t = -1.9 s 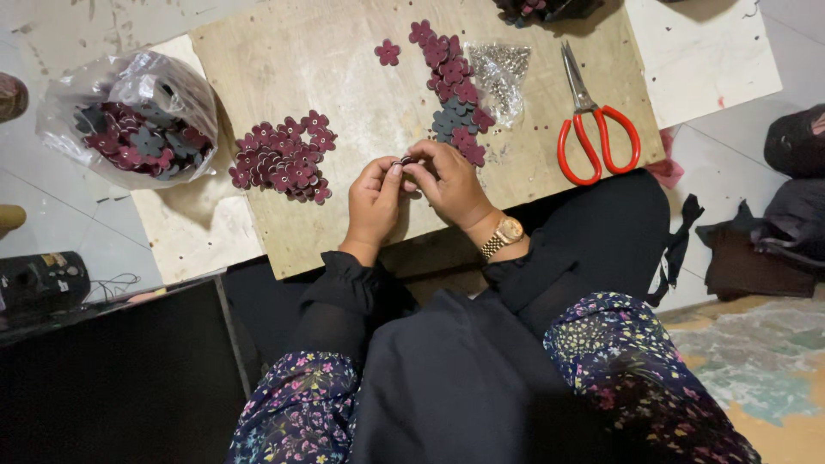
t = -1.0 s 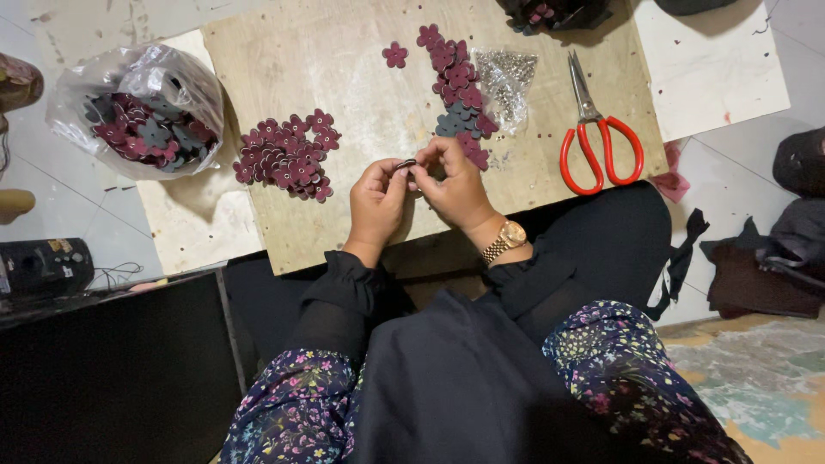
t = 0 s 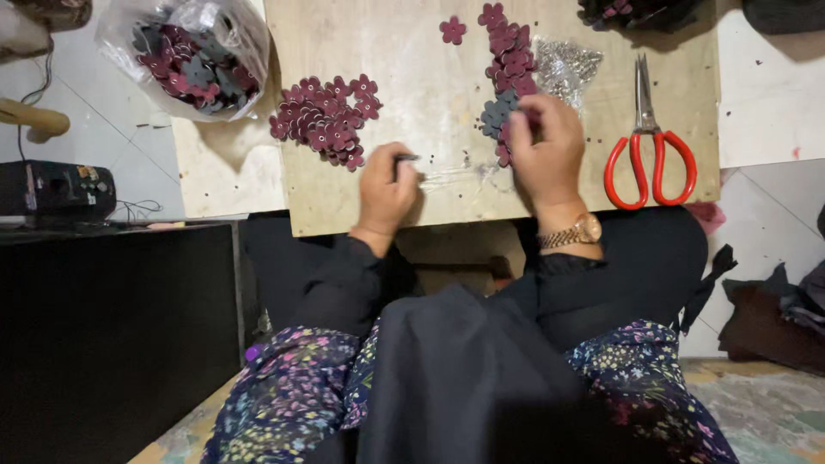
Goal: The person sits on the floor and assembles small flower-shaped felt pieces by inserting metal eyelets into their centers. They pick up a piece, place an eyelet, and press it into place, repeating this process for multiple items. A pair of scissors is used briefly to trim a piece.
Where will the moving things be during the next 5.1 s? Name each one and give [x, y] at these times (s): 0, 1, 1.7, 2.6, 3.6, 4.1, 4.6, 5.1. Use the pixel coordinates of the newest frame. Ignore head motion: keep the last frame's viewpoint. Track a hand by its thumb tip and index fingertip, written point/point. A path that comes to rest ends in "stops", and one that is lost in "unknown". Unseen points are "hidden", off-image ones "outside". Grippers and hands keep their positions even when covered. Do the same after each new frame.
maroon felt flower piece: hidden [534, 120] [473, 137] [470, 132] [468, 127] [463, 126] [465, 126] [468, 132]
left hand: [403, 162]/[405, 152] [387, 166]/[384, 143] [469, 146]/[470, 133] [467, 144]/[467, 133] [462, 141]/[464, 126] stops
right hand: [515, 117]/[523, 107] [530, 125]/[534, 107] [504, 128]/[504, 122] [563, 103]/[569, 97] [573, 86]/[577, 79] [479, 130]/[476, 121] stops

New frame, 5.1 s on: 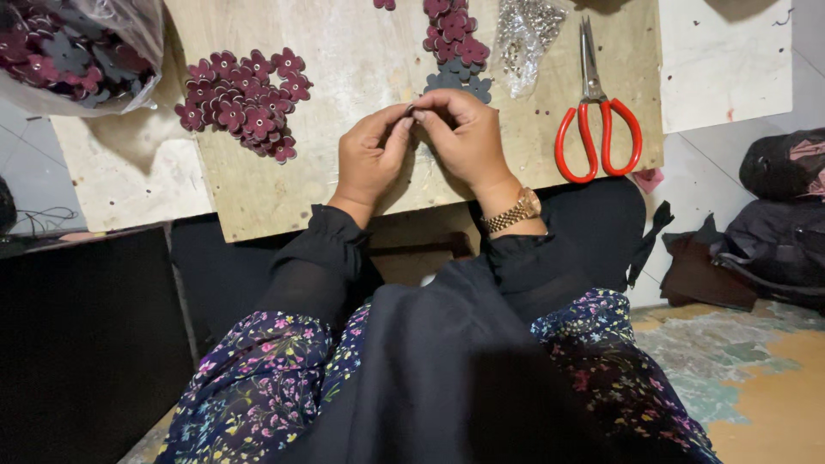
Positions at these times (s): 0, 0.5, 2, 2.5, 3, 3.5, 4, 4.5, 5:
maroon felt flower piece: [411, 111] [393, 115] hidden hidden hidden hidden hidden hidden hidden
grey and maroon felt flower piece: hidden hidden [438, 97] [411, 105] [412, 110] [410, 114] [419, 111] [411, 117] [267, 81]
left hand: [404, 122]/[407, 107] [382, 124]/[383, 112] [423, 100]/[426, 85] [403, 120]/[407, 106] [404, 119]/[407, 108] [406, 123]/[407, 110] [408, 122]/[408, 112] [408, 121]/[409, 114] [277, 95]/[266, 77]
right hand: [421, 111]/[418, 103] [516, 70]/[520, 57] [453, 96]/[454, 94] [421, 114]/[423, 106] [422, 112]/[427, 107] [422, 114]/[423, 104] [425, 112]/[427, 104] [514, 69]/[515, 55] [511, 71]/[517, 70]

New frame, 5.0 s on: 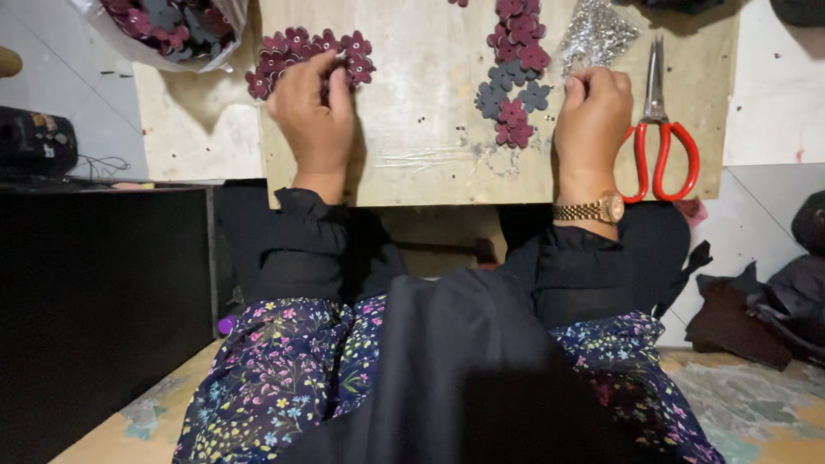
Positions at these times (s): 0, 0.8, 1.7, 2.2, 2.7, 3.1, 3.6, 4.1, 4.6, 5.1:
grey and maroon felt flower piece: [335, 59] [346, 39] stops
maroon felt flower piece: hidden [501, 109] [461, 111] [457, 97] [457, 103] [462, 106] stops
left hand: [342, 74]/[335, 55] [504, 128]/[515, 111] [453, 117]/[446, 90] [450, 107]/[450, 86] [455, 109]/[460, 98] [456, 110]/[459, 98] [454, 108]/[457, 99] [452, 110]/[454, 101] stops
right hand: [572, 82]/[578, 81] [570, 86]/[576, 81] [574, 88]/[577, 79] [485, 105]/[483, 94] [475, 109]/[479, 100] [475, 111]/[474, 96] [469, 113]/[475, 105] [465, 113]/[473, 109] [466, 112]/[473, 111] [466, 114]/[476, 100]

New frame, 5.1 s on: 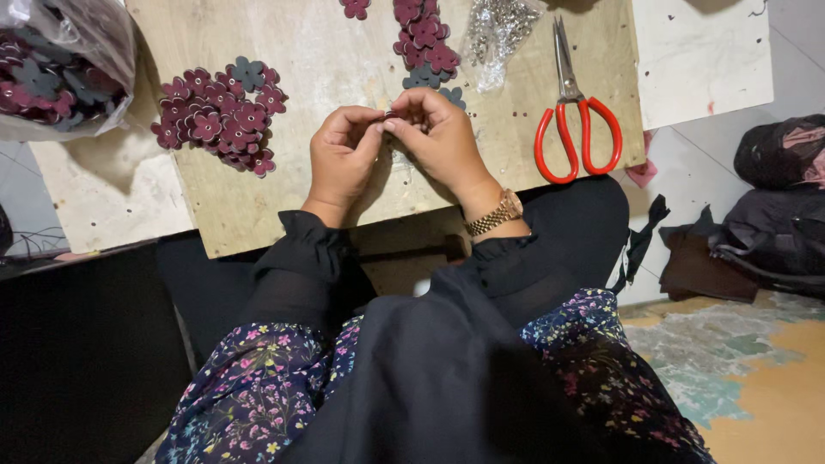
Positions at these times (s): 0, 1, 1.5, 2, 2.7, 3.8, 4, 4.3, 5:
maroon felt flower piece: [388, 116] [383, 125] [270, 101] hidden hidden hidden hidden hidden hidden
grey and maroon felt flower piece: hidden [407, 125] [407, 125] [407, 118] [397, 115] [386, 106] stops
left hand: [379, 127]/[379, 117] [377, 128]/[369, 123] [277, 107]/[274, 102] [401, 147]/[406, 119] [397, 125]/[392, 117] [381, 118]/[381, 110] [379, 114]/[383, 109] [382, 115]/[384, 111] [385, 117]/[394, 111]
right hand: [390, 124]/[397, 110] [483, 101]/[488, 90] [477, 104]/[482, 102] [467, 88]/[471, 82] [436, 100]/[434, 93] [402, 118]/[395, 110] [403, 114]/[397, 107] [401, 115]/[394, 109] [403, 114]/[403, 108]

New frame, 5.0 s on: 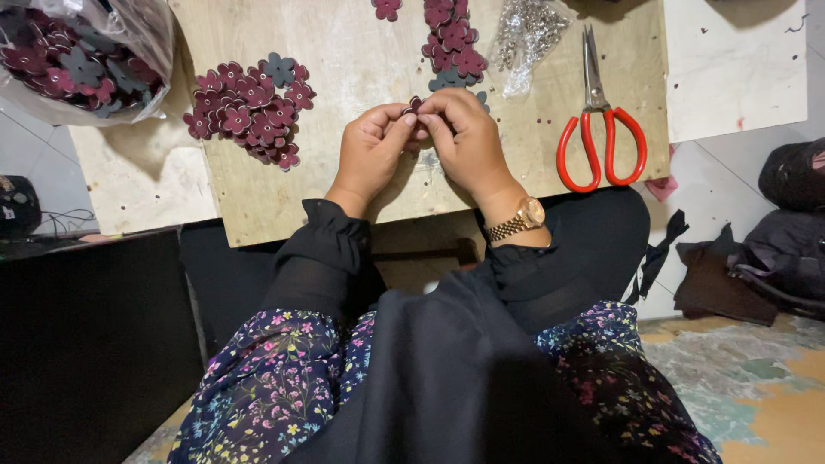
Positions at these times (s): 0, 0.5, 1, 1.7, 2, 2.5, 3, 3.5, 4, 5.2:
grey and maroon felt flower piece: [415, 107] [419, 110] [414, 112] [335, 105] [223, 95] hidden hidden hidden hidden hidden
grey and maroon felt flower piece: hidden hidden hidden [481, 104] [484, 105] [411, 116] [404, 128] [406, 122] [412, 115] [411, 128]
left hand: [409, 117]/[418, 112] [415, 121]/[424, 118] [407, 123]/[412, 112] [332, 114]/[332, 101] [261, 105]/[224, 79] [401, 129]/[404, 124] [397, 136]/[393, 130] [401, 131]/[406, 116] [407, 131]/[413, 119] [409, 133]/[414, 122]
right hand: [428, 115]/[428, 109] [427, 116]/[432, 104] [461, 109]/[455, 97] [471, 109]/[486, 93] [470, 108]/[489, 99] [461, 112]/[446, 101] [502, 76]/[504, 58] [476, 83]/[479, 81] [416, 123]/[426, 109] [426, 130]/[423, 121]

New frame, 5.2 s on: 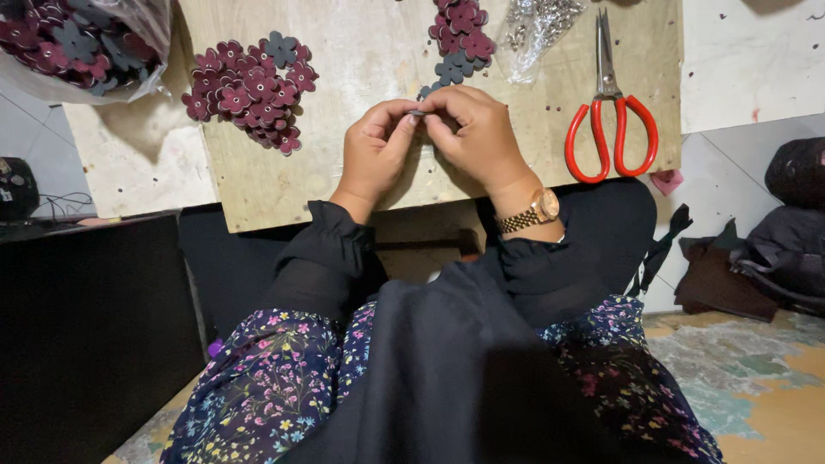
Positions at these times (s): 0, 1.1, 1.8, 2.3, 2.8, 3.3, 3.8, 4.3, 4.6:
grey and maroon felt flower piece: [416, 113] [253, 84] [259, 78] stops
grey and maroon felt flower piece: [428, 93] [428, 93] [431, 98] [413, 104] [412, 95] [411, 100] stops
left hand: [414, 119]/[419, 108] [272, 94]/[251, 70] [441, 110]/[433, 92] [408, 122]/[411, 103] [400, 108]/[397, 87] [404, 110]/[411, 105] stops
right hand: [431, 116]/[428, 106] [513, 66]/[519, 57] [518, 66]/[523, 61] [514, 46]/[520, 43] [486, 61]/[490, 58] [416, 112]/[419, 104] [416, 116]/[421, 105] stops

